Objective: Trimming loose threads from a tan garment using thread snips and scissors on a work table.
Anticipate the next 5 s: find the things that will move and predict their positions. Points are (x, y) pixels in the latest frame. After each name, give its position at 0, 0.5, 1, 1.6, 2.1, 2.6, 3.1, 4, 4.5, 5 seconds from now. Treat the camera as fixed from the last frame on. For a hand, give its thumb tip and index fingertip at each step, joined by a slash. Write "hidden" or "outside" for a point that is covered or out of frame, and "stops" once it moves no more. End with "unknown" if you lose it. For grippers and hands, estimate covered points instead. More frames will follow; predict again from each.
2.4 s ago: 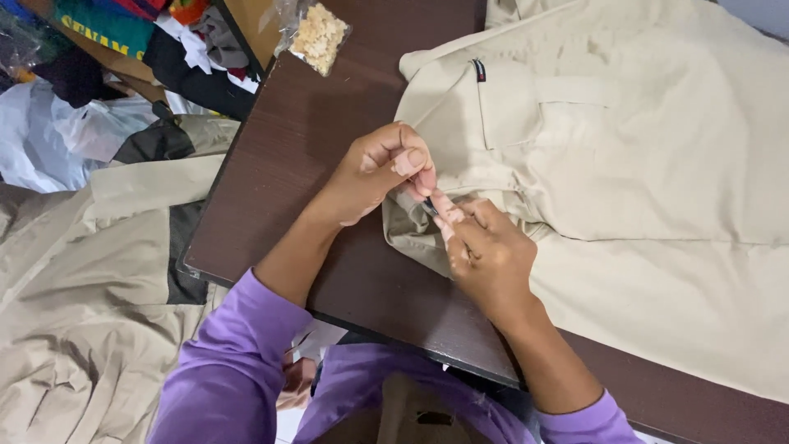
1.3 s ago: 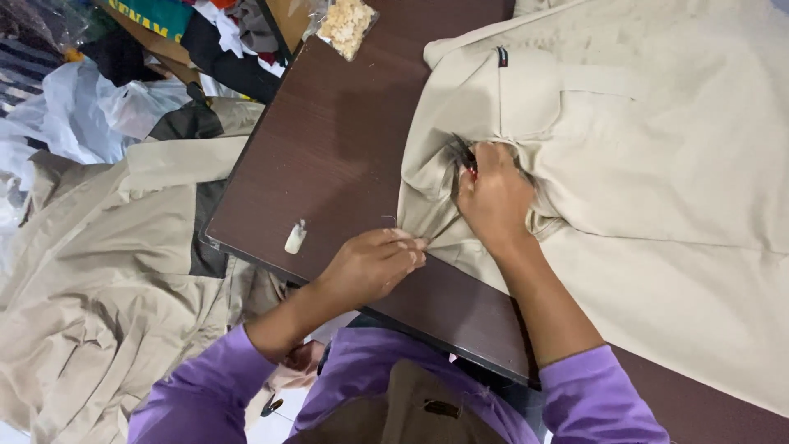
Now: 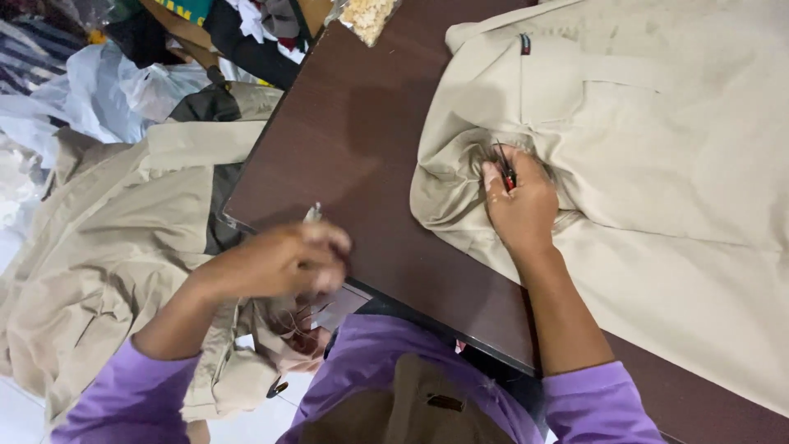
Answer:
tan shirt: (629, 179) (665, 181) (657, 200) (649, 184) (646, 175) (775, 126) (634, 189) (601, 178) stops
red and black thread snips: (507, 171) (501, 253) (494, 322) (721, 338) outside outside outside outside outside (677, 338)
left hand: (336, 278)/(336, 284) (456, 177)/(441, 150) (380, 118)/(386, 108) (519, 215)/(520, 179) (506, 191)/(511, 181) outside (462, 193)/(460, 186) (619, 317)/(628, 316) (629, 305)/(630, 294) (627, 300)/(630, 297)
right hand: (487, 165)/(501, 154) (470, 245)/(473, 222) (486, 324)/(491, 299) outside outside outside outside outside outside/(781, 336) (669, 339)/(682, 310)

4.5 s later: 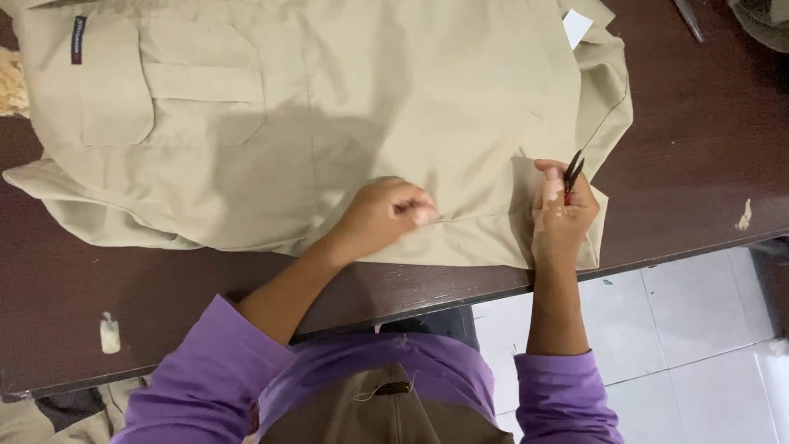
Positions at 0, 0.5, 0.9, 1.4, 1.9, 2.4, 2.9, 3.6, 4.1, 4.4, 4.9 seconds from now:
red and black thread snips: (571, 179) (473, 217) (454, 234) (449, 230) (595, 193) (589, 210) (511, 227) (573, 206) (543, 223) (525, 226) (651, 198)
left hand: (433, 212)/(432, 202) (430, 209)/(434, 204) (431, 204)/(432, 207) (433, 205)/(432, 209) (459, 255)/(463, 257) (497, 205)/(499, 199) (494, 193)/(500, 196) (496, 206)/(496, 209) (490, 202)/(489, 203) (495, 198)/(497, 198) (543, 239)/(548, 238)
right hand: (552, 168)/(540, 163) (469, 221)/(464, 192) (446, 236)/(443, 216) (450, 234)/(448, 229) (597, 185)/(581, 174) (610, 194)/(569, 184) (508, 236)/(512, 211) (572, 215)/(579, 190) (530, 231)/(536, 204) (516, 236)/(520, 213) (636, 203)/(630, 190)

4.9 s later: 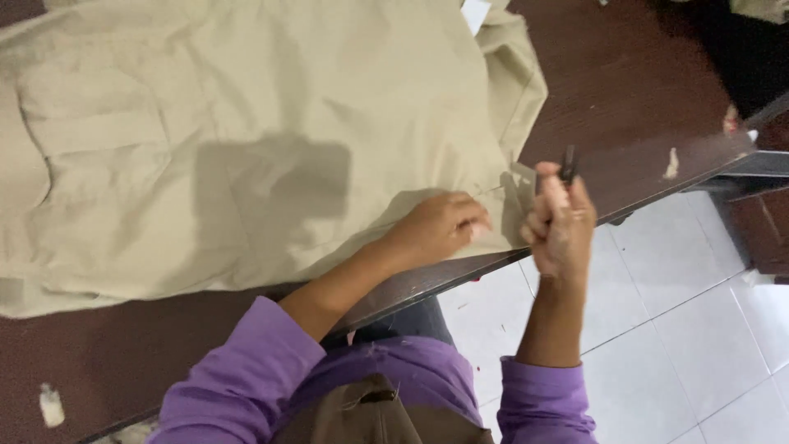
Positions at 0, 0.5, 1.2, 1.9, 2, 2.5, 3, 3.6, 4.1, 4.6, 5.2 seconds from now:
tan shirt: (253, 136) (275, 129) stops
red and black thread snips: (567, 170) (547, 188) (545, 198) (532, 191) (532, 190) (534, 192) (534, 203) (525, 206) (522, 205) (531, 203) (518, 207)
left hand: (477, 227)/(483, 225) (484, 179)/(481, 181) (474, 157)/(479, 163) (502, 193)/(497, 192) (499, 190)/(492, 200) (484, 173)/(483, 169) (498, 190)/(497, 187) (494, 185)/(496, 181) (494, 187)/(496, 181) (484, 185)/(487, 184) (481, 185)/(481, 185)
right hand: (555, 178)/(548, 165) (549, 188)/(527, 180) (538, 200)/(539, 183) (512, 201)/(509, 194) (513, 201)/(508, 195) (516, 200)/(513, 197) (514, 204)/(509, 200) (523, 218)/(528, 206) (531, 223)/(530, 204) (530, 219)/(534, 201) (519, 221)/(523, 203)

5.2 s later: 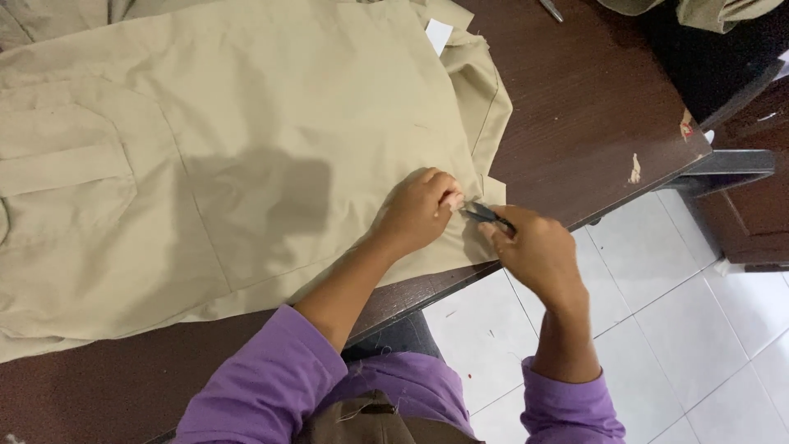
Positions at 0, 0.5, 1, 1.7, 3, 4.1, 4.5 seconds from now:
tan shirt: (237, 154) (238, 156) (236, 154) (238, 157) (239, 153) (211, 181) (214, 179)
red and black thread snips: (488, 217) (519, 218) (507, 246) (509, 218) (502, 198) (398, 238) (364, 251)
left hand: (451, 197)/(451, 197) (440, 188)/(448, 178) (434, 178)/(438, 172) (454, 231)/(460, 188) (455, 213)/(461, 196) (290, 237)/(307, 212) (336, 276)/(330, 222)
right hand: (490, 231)/(493, 213) (493, 218)/(499, 214) (485, 251)/(485, 267) (475, 221)/(482, 219) (467, 204)/(472, 196) (472, 182)/(482, 193) (361, 262)/(359, 245)

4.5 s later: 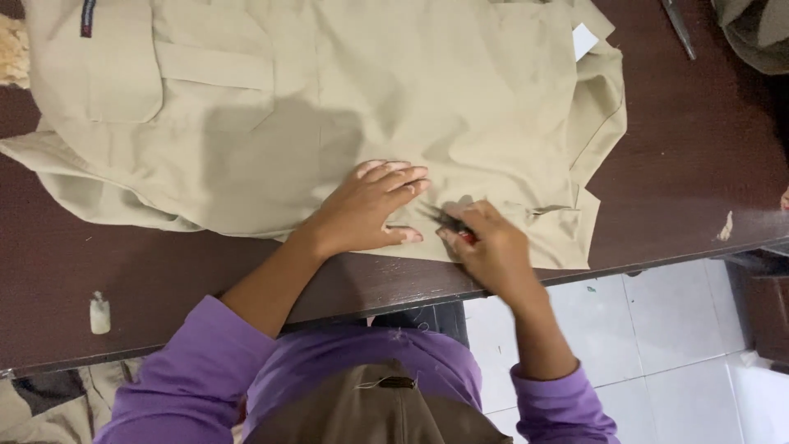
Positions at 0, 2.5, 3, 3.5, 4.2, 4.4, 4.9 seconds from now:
tan shirt: (339, 117) (434, 125) (438, 123) (436, 111) (415, 113) stops
red and black thread snips: (454, 224) hidden hidden hidden (646, 108) (648, 115) (694, 128)
left hand: (420, 240)/(427, 189) (166, 210)/(126, 239) (226, 137)/(260, 140) (106, 52)/(88, 60) (289, 75)/(257, 114) (260, 114)/(273, 128) (275, 68)/(294, 63)
right hand: (447, 234)/(452, 217) (706, 174)/(690, 186) (535, 145)/(516, 122) (598, 83)/(587, 84) (630, 114)/(616, 107) (631, 119)/(618, 115) (666, 131)/(665, 115)

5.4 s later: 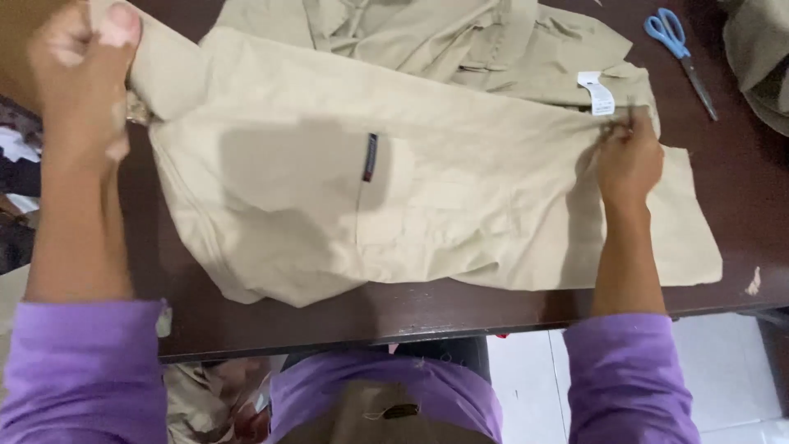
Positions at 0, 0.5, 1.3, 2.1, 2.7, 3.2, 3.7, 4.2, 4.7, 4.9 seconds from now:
tan shirt: (432, 148) (458, 155) (447, 167) (429, 173) (444, 163) (444, 169) (440, 168) (444, 162) (436, 162) (433, 170)
red and black thread snips: (629, 162) (511, 130) (364, 176) (421, 111) (555, 181) (554, 178) (557, 178) (550, 180) (511, 148) (494, 249)
left hand: (136, 16)/(132, 47) (438, 235)/(407, 219) (264, 92)/(290, 106) (340, 160)/(294, 140) (256, 170)/(251, 175) (255, 215)/(273, 186) (220, 127)/(211, 121) (309, 166)/(311, 161) (379, 222)/(356, 165) (401, 259)/(389, 199)
right hand: (628, 136)/(629, 111) (477, 133)/(458, 162) (348, 198)/(366, 210) (378, 132)/(374, 142) (550, 180)/(550, 169) (557, 189)/(557, 166) (556, 182)/(559, 168) (551, 187)/(551, 155) (513, 166)/(516, 148) (470, 253)/(473, 238)

